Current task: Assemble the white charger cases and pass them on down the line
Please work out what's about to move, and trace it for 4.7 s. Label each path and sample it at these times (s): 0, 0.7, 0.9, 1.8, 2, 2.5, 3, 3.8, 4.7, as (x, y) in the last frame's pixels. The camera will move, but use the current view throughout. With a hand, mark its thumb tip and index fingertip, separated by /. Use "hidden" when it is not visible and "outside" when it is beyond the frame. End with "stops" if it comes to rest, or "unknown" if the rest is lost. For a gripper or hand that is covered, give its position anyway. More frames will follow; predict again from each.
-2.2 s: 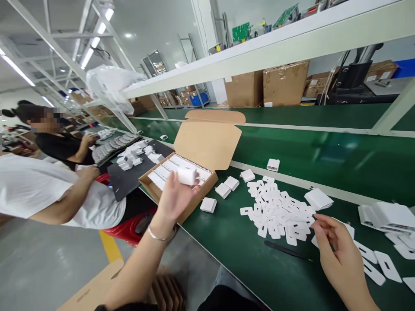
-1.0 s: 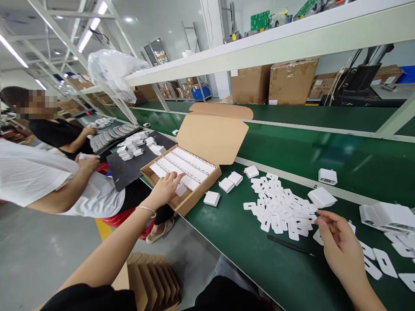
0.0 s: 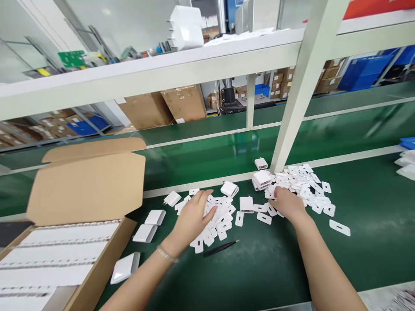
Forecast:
white charger case: (230, 187) (216, 202) (213, 209) (222, 213) (225, 213) (221, 218) (218, 222) (218, 224) (223, 222)
white slotted cover plate: hidden (273, 192) (272, 191) (250, 197) (228, 215) (223, 220) (218, 224) (219, 225) (223, 223)
left hand: (213, 205)/(213, 192) (209, 202)/(219, 195) (205, 210)/(217, 203) (216, 215)/(225, 205) (220, 219)/(226, 205) (219, 221)/(227, 209) (217, 222)/(226, 213) (214, 222)/(226, 214) (217, 221)/(227, 212)
right hand: (272, 197)/(275, 197) (274, 196)/(277, 189) (275, 192)/(275, 189) (253, 187)/(259, 201) (234, 204)/(236, 217) (227, 209)/(235, 218) (220, 213)/(216, 211) (222, 214)/(218, 215) (224, 210)/(220, 216)

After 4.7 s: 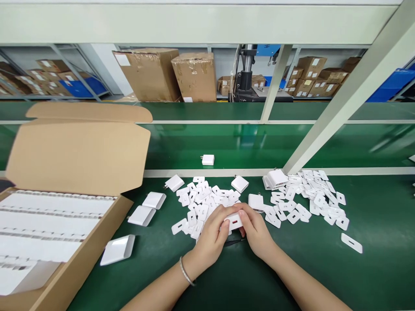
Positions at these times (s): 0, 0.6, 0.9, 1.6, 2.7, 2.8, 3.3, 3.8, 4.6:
white charger case: (233, 220) (232, 222) (237, 218) (225, 217) (233, 209) (235, 211) (232, 216) stops
left hand: (229, 219)/(239, 210) (229, 221)/(241, 213) (236, 226)/(240, 207) (222, 210)/(225, 206) (224, 218)/(224, 196) (234, 226)/(226, 196) (231, 228)/(231, 202) (227, 223)/(228, 203) (227, 220)/(229, 203)
right hand: (238, 208)/(229, 213) (234, 215)/(229, 212) (245, 204)/(229, 210) (248, 203)/(238, 200) (232, 220)/(236, 200) (232, 219)/(241, 201) (237, 225)/(235, 202) (231, 228)/(233, 204) (236, 221)/(233, 204)

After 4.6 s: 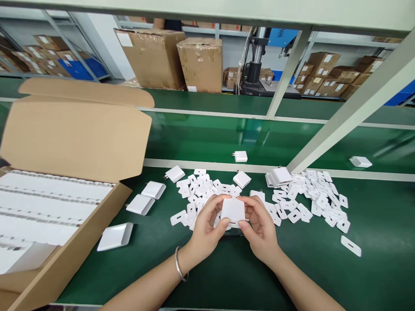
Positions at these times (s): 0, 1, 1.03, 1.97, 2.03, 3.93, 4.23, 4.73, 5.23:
white charger case: (257, 196) (257, 196) (257, 196) (257, 196) (257, 196) (257, 196) (257, 196) (260, 202) (241, 214)
white slotted cover plate: hidden hidden hidden hidden hidden hidden hidden (291, 207) (260, 199)
left hand: (230, 216)/(232, 199) (235, 225)/(235, 201) (235, 227)/(235, 202) (236, 222)/(229, 185) (240, 225)/(232, 189) (143, 224)/(143, 206) (240, 221)/(252, 208) (254, 207)/(260, 202) (239, 205)/(242, 206)
right hand: (239, 218)/(236, 200) (236, 226)/(237, 202) (237, 228)/(237, 203) (237, 216)/(239, 203) (237, 216)/(238, 203) (309, 189)/(304, 188) (297, 200)/(295, 201) (297, 213)/(289, 205) (264, 205)/(260, 199)

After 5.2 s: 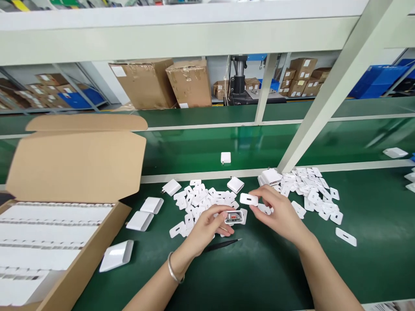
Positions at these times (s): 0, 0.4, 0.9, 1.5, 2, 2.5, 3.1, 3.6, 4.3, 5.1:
white charger case: (234, 217) (222, 215) (224, 213) (225, 214) (225, 214) (225, 216) (227, 215) (226, 213) (224, 217) (227, 210)
white slotted cover plate: (249, 200) (237, 209) (228, 212) (225, 213) (226, 218) (225, 218) (227, 221) (226, 217) (224, 223) (228, 207)
left hand: (230, 208)/(235, 209) (215, 206)/(226, 207) (220, 209)/(227, 205) (222, 210)/(227, 205) (222, 215)/(229, 208) (214, 208)/(227, 208) (224, 219)/(232, 212) (221, 215)/(228, 210) (221, 218)/(228, 214) (227, 214)/(228, 203)
right hand: (253, 205)/(249, 200) (238, 216)/(236, 207) (232, 217)/(227, 209) (232, 216)/(225, 209) (229, 210)/(225, 205) (228, 211)/(225, 207) (230, 214)/(227, 209) (224, 218)/(226, 207) (229, 217)/(226, 211) (234, 206)/(228, 199)

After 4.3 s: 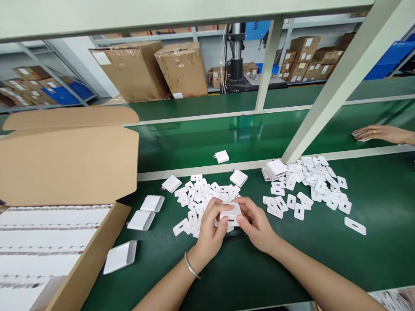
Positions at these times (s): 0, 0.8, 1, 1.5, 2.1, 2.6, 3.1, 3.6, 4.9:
white charger case: (230, 213) (232, 205) (231, 205) (232, 208) (232, 214) (233, 208) (233, 207) (211, 199) (231, 200)
white slotted cover plate: (231, 219) (234, 202) (233, 201) hidden hidden (235, 218) (234, 215) (212, 202) hidden
left hand: (228, 215)/(234, 210) (233, 209)/(234, 198) (232, 207)/(232, 198) (233, 213)/(232, 194) (236, 226)/(230, 204) (232, 217)/(231, 201) (233, 213)/(231, 200) (208, 198)/(210, 192) (228, 209)/(227, 193)
right hand: (235, 214)/(232, 206) (241, 201)/(233, 194) (239, 205)/(233, 193) (235, 211)/(231, 197) (236, 225)/(232, 200) (236, 213)/(233, 200) (234, 215)/(232, 199) (222, 174)/(223, 162) (238, 207)/(232, 190)

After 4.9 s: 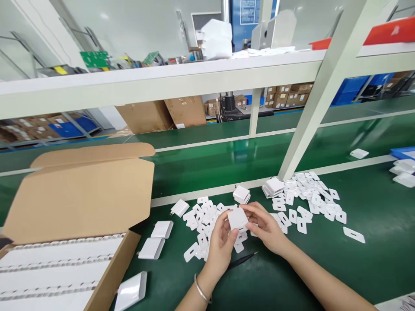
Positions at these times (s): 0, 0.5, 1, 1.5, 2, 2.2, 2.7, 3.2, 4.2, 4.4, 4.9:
white charger case: (237, 219) (239, 223) (235, 227) (234, 223) (232, 220) (229, 218) (215, 212) (221, 217) (237, 225) stops
white slotted cover plate: hidden (241, 231) (235, 227) (235, 225) (234, 222) (234, 222) hidden hidden hidden hidden hidden
white slotted cover plate: hidden hidden hidden hidden hidden hidden hidden (274, 219) (243, 222) (239, 226) (239, 229)
left hand: (236, 227)/(233, 213) (236, 231)/(234, 214) (231, 226)/(235, 219) (232, 226)/(232, 217) (230, 225)/(230, 216) (228, 222)/(228, 214) (214, 215)/(213, 208) (214, 217)/(218, 211) (229, 223)/(237, 218) (230, 223)/(237, 218) (233, 225)/(236, 220)
right hand: (245, 224)/(238, 209) (248, 223)/(251, 221) (243, 233)/(238, 217) (245, 231)/(239, 218) (243, 230)/(239, 214) (243, 230)/(239, 218) (251, 216)/(245, 215) (275, 223)/(270, 216) (249, 226)/(247, 223) (245, 229)/(243, 223) (242, 232)/(241, 214)

